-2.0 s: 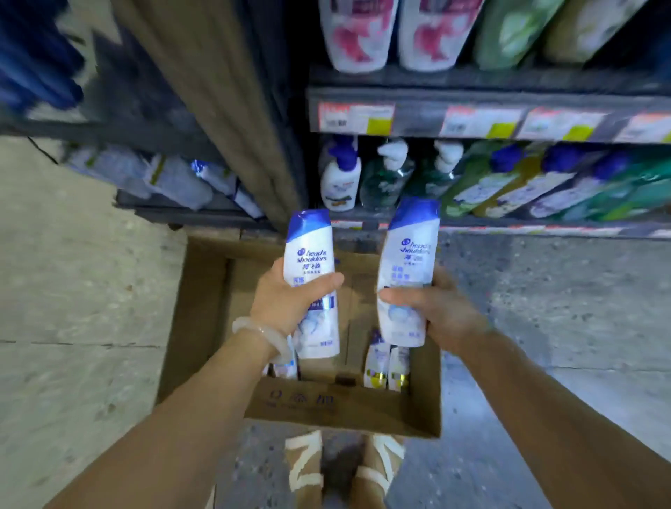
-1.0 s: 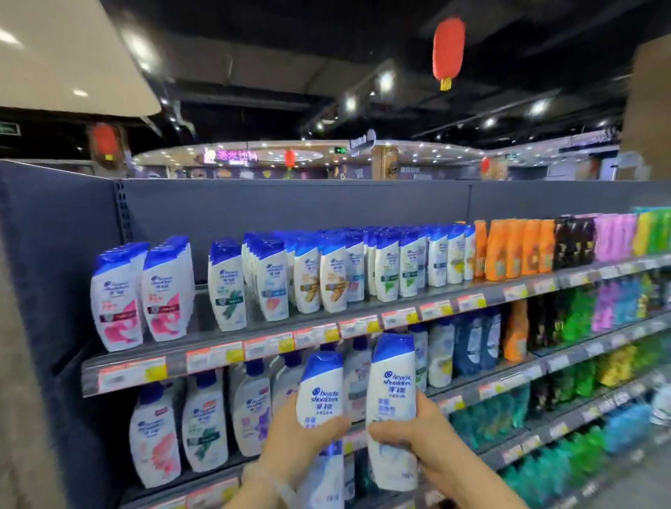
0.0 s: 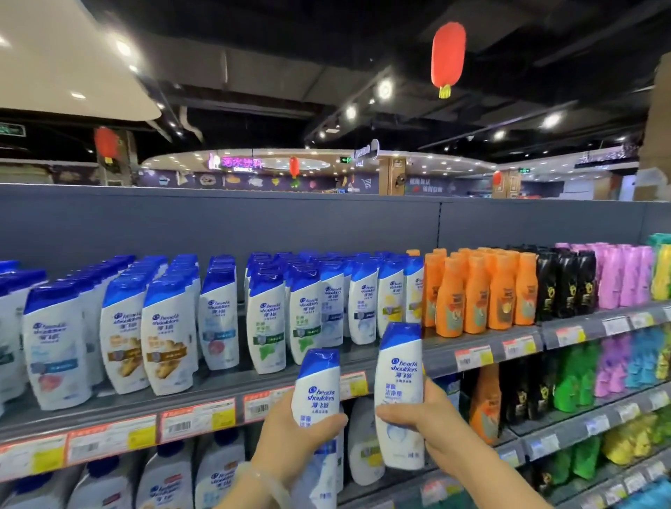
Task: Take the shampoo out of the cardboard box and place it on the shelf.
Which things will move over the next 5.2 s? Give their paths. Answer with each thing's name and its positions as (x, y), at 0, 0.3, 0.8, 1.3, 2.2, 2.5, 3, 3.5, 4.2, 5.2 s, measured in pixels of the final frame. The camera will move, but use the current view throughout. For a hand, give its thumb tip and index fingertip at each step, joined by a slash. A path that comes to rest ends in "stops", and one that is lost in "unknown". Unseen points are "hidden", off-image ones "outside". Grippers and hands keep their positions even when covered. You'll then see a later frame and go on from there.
white shampoo bottle with blue label: (316, 425) (344, 341) (359, 308) (364, 308) (358, 309) (358, 310) (358, 311) (354, 310) (346, 309) (345, 310)
white shampoo bottle with blue label: (399, 396) (402, 320) (376, 313) (375, 313) (376, 313) (375, 312) (375, 311) (375, 311) (366, 310) (366, 309)
left hand: (344, 425)/(325, 407) (363, 341)/(347, 326) (368, 305)/(349, 291) (371, 309)/(357, 294) (369, 311)/(343, 297) (371, 316)/(343, 301) (364, 329)/(341, 321) (363, 333)/(325, 324) (352, 338)/(318, 330) (352, 348)/(325, 336)
right hand: (375, 418)/(382, 384) (381, 337)/(387, 314) (366, 330)/(366, 309) (370, 342)/(370, 315) (370, 342)/(373, 315) (370, 343)/(374, 316) (371, 342)/(373, 317) (371, 344)/(376, 317) (364, 341)/(377, 319) (367, 337)/(381, 311)

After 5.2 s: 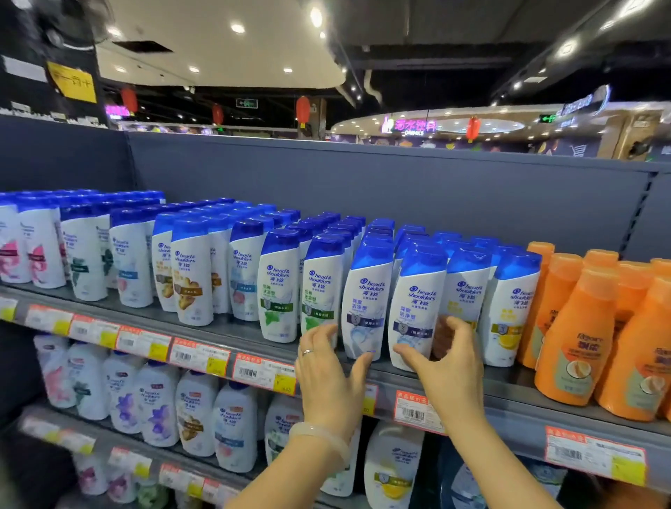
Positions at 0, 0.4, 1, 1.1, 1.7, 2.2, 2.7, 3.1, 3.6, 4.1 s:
left hand: (368, 352)/(338, 325) (243, 455)/(222, 427) outside outside outside outside outside outside outside outside
right hand: (396, 346)/(436, 319) (263, 429)/(273, 409) outside outside outside outside outside outside outside outside

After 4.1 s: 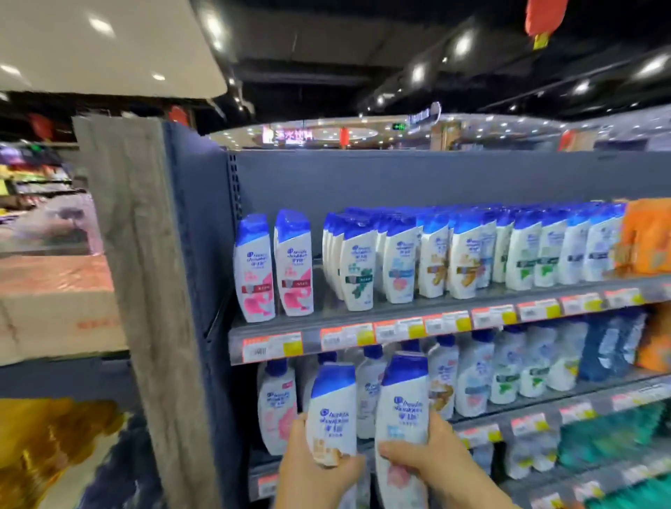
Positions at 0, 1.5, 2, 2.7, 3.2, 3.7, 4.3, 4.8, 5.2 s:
white shampoo bottle with ginger label: (332, 432) (438, 256) (438, 262) (434, 265) (434, 264) (434, 264) (434, 264) (434, 264) (424, 266)
white shampoo bottle with apple label: (403, 431) (534, 296) (527, 296) (515, 276) (492, 256) (485, 257) (484, 258) (489, 256) (493, 259)
left hand: (367, 478)/(336, 434) (459, 261)/(432, 245) (456, 268)/(430, 254) (451, 275)/(421, 266) (517, 298)/(488, 276) (515, 298)/(485, 270) (507, 299)/(487, 276) (513, 297)/(493, 275) (458, 226)/(440, 200)
right hand: (372, 458)/(384, 406) (524, 307)/(519, 290) (516, 308)/(513, 290) (505, 289)/(506, 272) (479, 265)/(485, 250) (477, 267)/(483, 253) (484, 278)/(486, 267) (490, 277)/(492, 274) (475, 211)/(465, 193)

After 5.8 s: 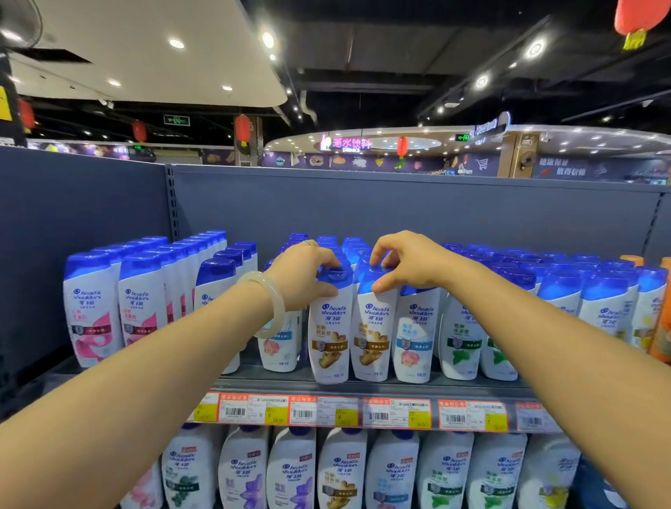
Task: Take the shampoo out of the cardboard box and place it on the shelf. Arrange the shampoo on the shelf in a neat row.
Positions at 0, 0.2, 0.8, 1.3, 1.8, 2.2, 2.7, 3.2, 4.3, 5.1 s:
left hand: (338, 284)/(341, 259) (334, 274)/(332, 254) (282, 275)/(276, 259) (279, 277)/(276, 262) (278, 282)/(279, 259) (314, 316)/(313, 299) (346, 376)/(336, 362) (340, 386)/(334, 365) outside outside
right hand: (368, 288)/(369, 266) (366, 291)/(366, 266) (311, 289)/(313, 267) (311, 285)/(314, 265) (309, 285)/(316, 264) (322, 317)/(317, 262) (325, 311)/(317, 262) (322, 313)/(316, 256) outside outside

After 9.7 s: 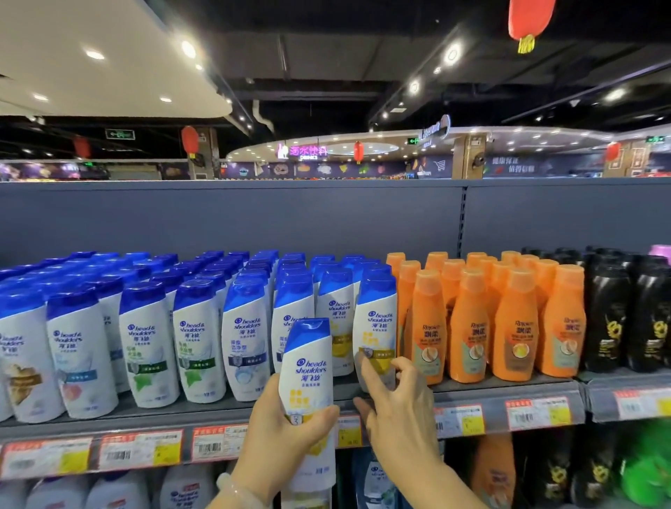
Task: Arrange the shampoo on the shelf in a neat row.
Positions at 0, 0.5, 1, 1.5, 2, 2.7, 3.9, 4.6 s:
white shampoo bottle with lemon label: (308, 404) (307, 388) (307, 381) (310, 382) (326, 370) (352, 334) (342, 337) (340, 334)
left hand: (335, 411)/(314, 381) (334, 397)/(313, 370) (333, 388)/(311, 364) (336, 388)/(317, 363) (353, 376)/(333, 350) (376, 350)/(343, 331) (341, 365)/(327, 375) (339, 362)/(326, 369)
right hand: (355, 421)/(363, 366) (340, 405)/(353, 366) (356, 375)/(392, 354) (365, 366)/(399, 356) (365, 383)/(381, 368) (352, 385)/(368, 372) (344, 380)/(356, 368) (341, 372)/(355, 367)

